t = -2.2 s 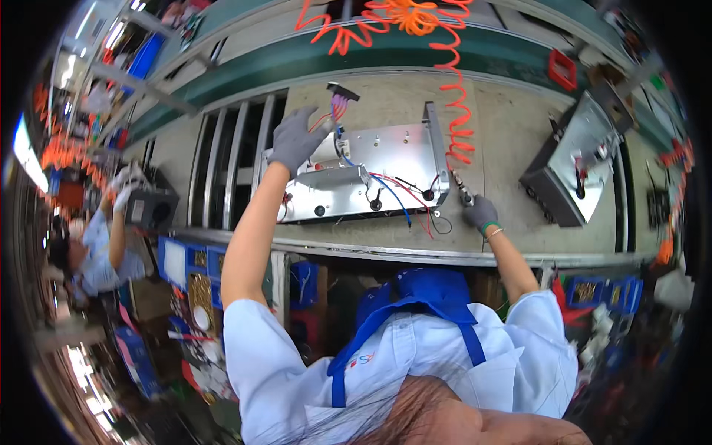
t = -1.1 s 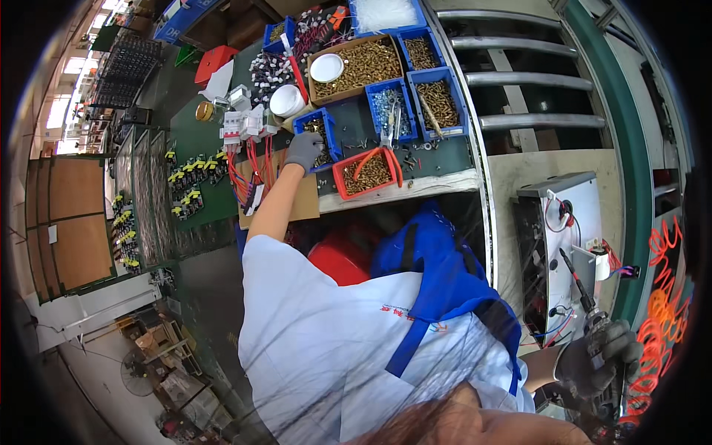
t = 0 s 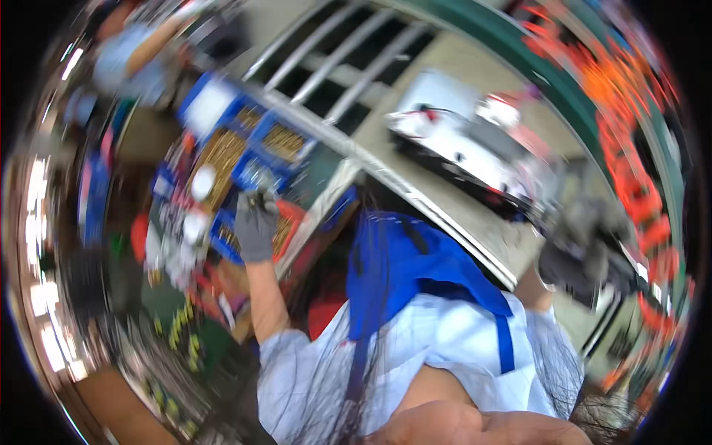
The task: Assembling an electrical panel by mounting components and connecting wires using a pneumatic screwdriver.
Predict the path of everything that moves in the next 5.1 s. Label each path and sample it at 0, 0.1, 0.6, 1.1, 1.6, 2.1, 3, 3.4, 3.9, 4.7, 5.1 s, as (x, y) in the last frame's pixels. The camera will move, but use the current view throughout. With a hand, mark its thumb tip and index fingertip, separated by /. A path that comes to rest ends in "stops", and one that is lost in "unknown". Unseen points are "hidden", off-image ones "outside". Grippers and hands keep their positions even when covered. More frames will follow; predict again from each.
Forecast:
pneumatic screwdriver: (584, 236) (598, 252) (634, 258) (639, 222) (636, 219) (632, 223) (634, 241) (632, 226) (638, 264) (638, 256) (649, 230)
white circuit breaker with bracket: hidden hidden hidden hidden hidden hidden hidden hidden (577, 48) (486, 198) (486, 198)
black rectifier block with wires: (532, 89) (532, 89) (532, 89) (532, 89) (532, 89) (532, 89) (532, 89) (532, 89) (573, 133) (530, 150) (536, 143)
orange coiled air hose: (634, 189) (628, 173) (634, 200) (626, 180) (625, 171) (623, 176) (626, 188) (625, 183) (634, 194) (634, 207) (635, 187)
small brass screw: hidden hidden (538, 184) (563, 163) (599, 150) (594, 153) (603, 172) (595, 164) (610, 185) (603, 177) (620, 166)
left hand: (248, 190)/(258, 186) (317, 165)/(332, 166) (530, 168)/(533, 166) (570, 139)/(553, 159) (469, 96)/(454, 98) (482, 68)/(485, 74) (419, 79)/(417, 77) (475, 93)/(461, 93) (595, 69)/(581, 44) (483, 155)/(479, 134) (530, 138)/(512, 143)
right hand: (595, 261)/(627, 233) (603, 262)/(636, 237) (633, 265)/(658, 251) (646, 235)/(660, 224) (651, 237)/(650, 234) (647, 241)/(650, 240) (649, 261)/(654, 262) (646, 244)/(648, 242) (650, 291)/(655, 288) (651, 277)/(655, 269) (655, 245)/(674, 237)

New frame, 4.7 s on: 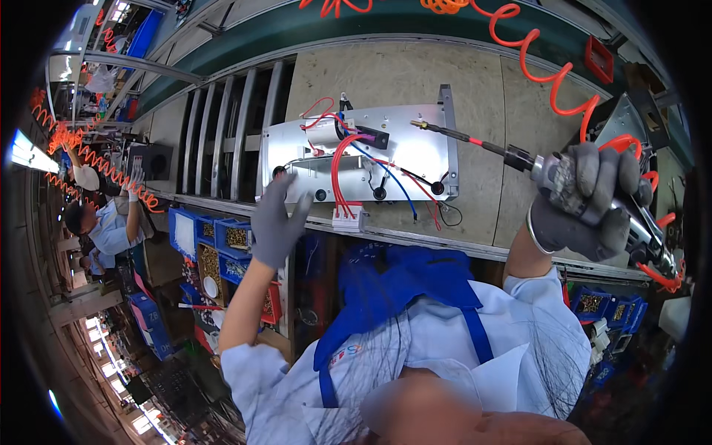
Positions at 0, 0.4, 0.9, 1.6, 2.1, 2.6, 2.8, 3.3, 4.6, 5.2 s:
pneumatic screwdriver: (578, 189) (565, 139) (526, 55) (333, 30) (309, 69) (273, 79) (280, 75) (319, 29) (411, 150) (385, 131)
black rectifier block with wires: (372, 137) (374, 125) (374, 122) (362, 120) hidden hidden hidden (356, 133) stops
orange coiled air hose: (562, 89) (548, 47) (554, 15) outside (329, 20) (294, 21) (291, 24) (409, 5) (410, 47) (404, 47)
small brass screw: (417, 123) (400, 100) (402, 49) hidden hidden hidden hidden hidden hidden hidden
left hand: (312, 193)/(300, 176) (363, 126)/(351, 146) (374, 120)/(353, 134) (365, 137)/(352, 136) (364, 139)/(350, 137) (353, 145)/(335, 138) (356, 142)/(338, 144) (325, 111)/(321, 121) (328, 140)/(323, 105) (346, 136)/(361, 110)
right hand: (623, 218)/(630, 193) (603, 154)/(639, 110) (528, 50)/(531, 7) (315, 48)/(307, 30) (301, 84)/(298, 67) (276, 93)/(272, 77) (279, 90)/(278, 76) (293, 50)/(287, 32) (409, 133)/(415, 80) (362, 132)/(365, 96)

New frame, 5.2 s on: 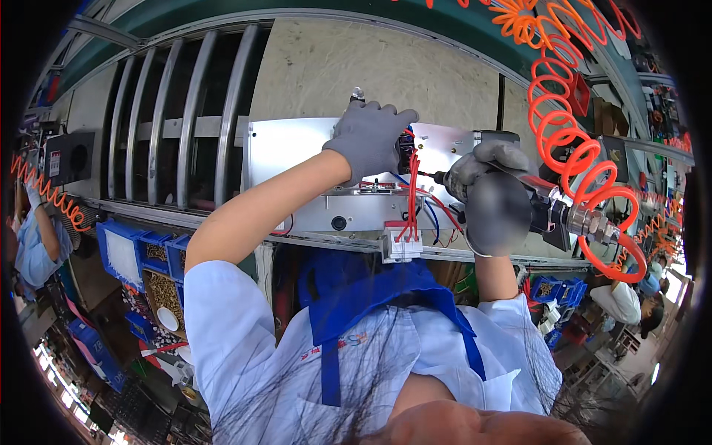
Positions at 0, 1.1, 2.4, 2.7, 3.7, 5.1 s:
pneumatic screwdriver: (517, 200) (542, 173) (475, 85) (577, 102) hidden (496, 191)
white circuit breaker with bracket: (402, 243) (402, 243) (402, 243) (402, 243) (495, 223) (561, 178)
orange coiled air hose: (562, 128) (613, 150) (572, 56) (553, 66) (520, 84) (520, 84)
left hand: (386, 149)/(407, 120) (390, 152)/(394, 112) (386, 192)/(374, 173) (376, 261)/(335, 229) (469, 218)/(481, 195) (489, 121)/(500, 90)
right hand: (475, 182)/(494, 146) (490, 167)/(500, 130) (424, 106)/(416, 77) (604, 117)/(605, 72) (508, 240)/(531, 185) (534, 181)/(559, 140)

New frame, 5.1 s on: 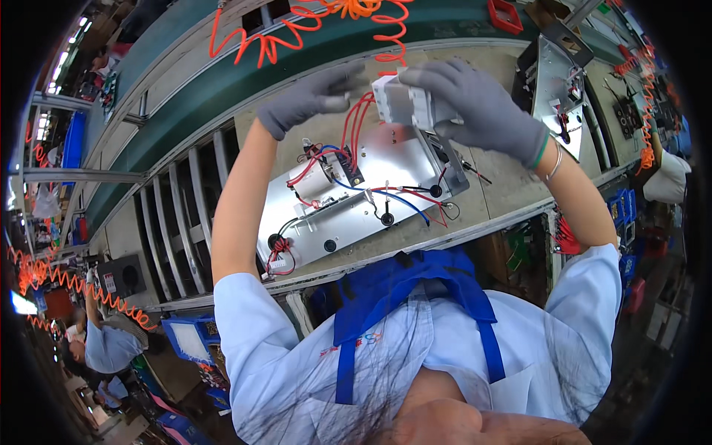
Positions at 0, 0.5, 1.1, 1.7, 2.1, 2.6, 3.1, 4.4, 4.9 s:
pneumatic screwdriver: (454, 156) (454, 156) (454, 156) (454, 156) (454, 156) (454, 156) (454, 156) (454, 156) (466, 170)
metal chassis panel: (356, 198) (356, 198) (356, 198) (356, 198) (356, 198) (356, 198) (356, 198) (360, 200) (334, 197)
white circuit breaker with bracket: (409, 102) (414, 144) (408, 145) (411, 147) (424, 151) (415, 144) (411, 144) (407, 158) (409, 148)
red wire with white connector: hidden hidden hidden hidden (440, 206) (420, 196) (464, 210) (453, 209) (453, 209)
left hand: (353, 108)/(366, 75) (406, 168)/(430, 109) (414, 160)/(400, 117) (419, 169)/(404, 119) (425, 167)/(400, 126) (419, 165)/(391, 123) (423, 168)/(387, 128) (417, 180)/(382, 137) (346, 293)/(333, 291)
right hand: (437, 122)/(406, 73) (419, 174)/(406, 144) (427, 193)/(440, 171) (423, 202)/(432, 174) (452, 224)/(454, 197) (420, 207)/(425, 199) (436, 201)/(440, 192) (444, 212)/(438, 202) (418, 136)/(419, 129)

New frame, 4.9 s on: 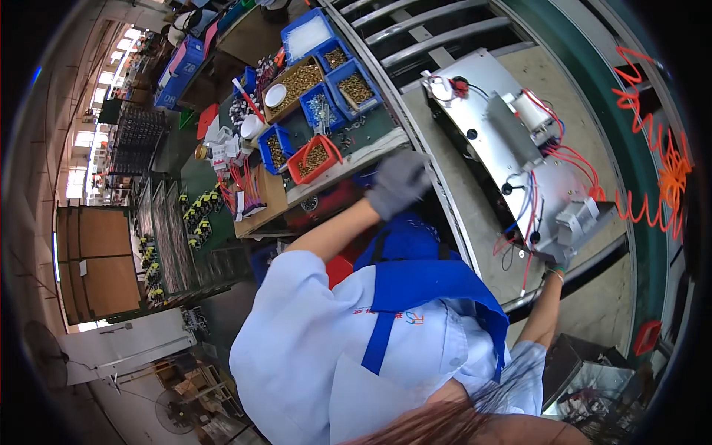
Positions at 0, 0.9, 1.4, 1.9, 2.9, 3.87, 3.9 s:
pneumatic screwdriver: (571, 282) (568, 294) (574, 328) (595, 358) (612, 340) (600, 312) (600, 312)
orange coiled air hose: (634, 206) (652, 219) (652, 281) (669, 331) (656, 336) (642, 321) (642, 321)
left hand: (428, 174)/(429, 160) (313, 167)/(317, 162) (304, 158)/(306, 158) (532, 189)/(537, 192) (584, 186)/(569, 185) (578, 193)/(569, 187) (578, 194)/(569, 187)
right hand: (557, 243)/(563, 245) (589, 366)/(604, 371) (589, 368)/(597, 376) (589, 386)/(622, 390) (621, 354)/(634, 350) (616, 323)/(623, 314) (616, 323)/(623, 314)

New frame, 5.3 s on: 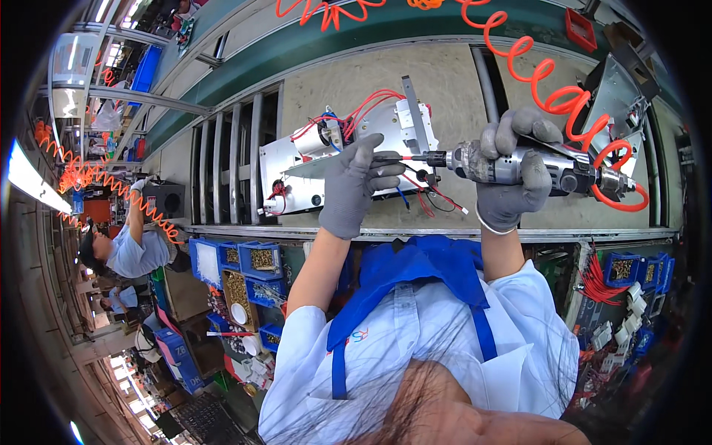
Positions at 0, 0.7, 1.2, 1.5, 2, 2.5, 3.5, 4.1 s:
pneumatic screwdriver: (517, 167) (547, 121) (520, 132) (520, 129) (515, 122) (523, 123) hidden hidden
metal chassis panel: (345, 161) (345, 161) (348, 165) (346, 165) (354, 169) (365, 164) (339, 165) (339, 165)
white circuit breaker with bracket: (413, 125) (413, 125) (413, 138) (412, 139) (413, 140) (423, 136) (413, 127) (413, 127)
orange coiled air hose: (540, 78) (572, 76) (543, 94) (540, 96) (543, 92) (551, 79) (381, 47) (381, 47)
red wire with white connector: (448, 200) (448, 200) (448, 200) (448, 200) (448, 200) (448, 200) (436, 189) (421, 205)
left hand: (365, 143)/(380, 139) (364, 112)/(360, 115) (372, 113)/(385, 122) (371, 115)/(382, 125) (374, 116)/(385, 126) (374, 121)/(377, 126) (408, 202)/(422, 210) (379, 180)/(369, 168)
right hand: (533, 164)/(541, 120) (560, 115)/(559, 96) (513, 119)/(513, 109) (513, 117)/(514, 110) (512, 111)/(510, 104) (531, 115)/(520, 102) (433, 178)/(431, 160) (385, 189)/(394, 195)

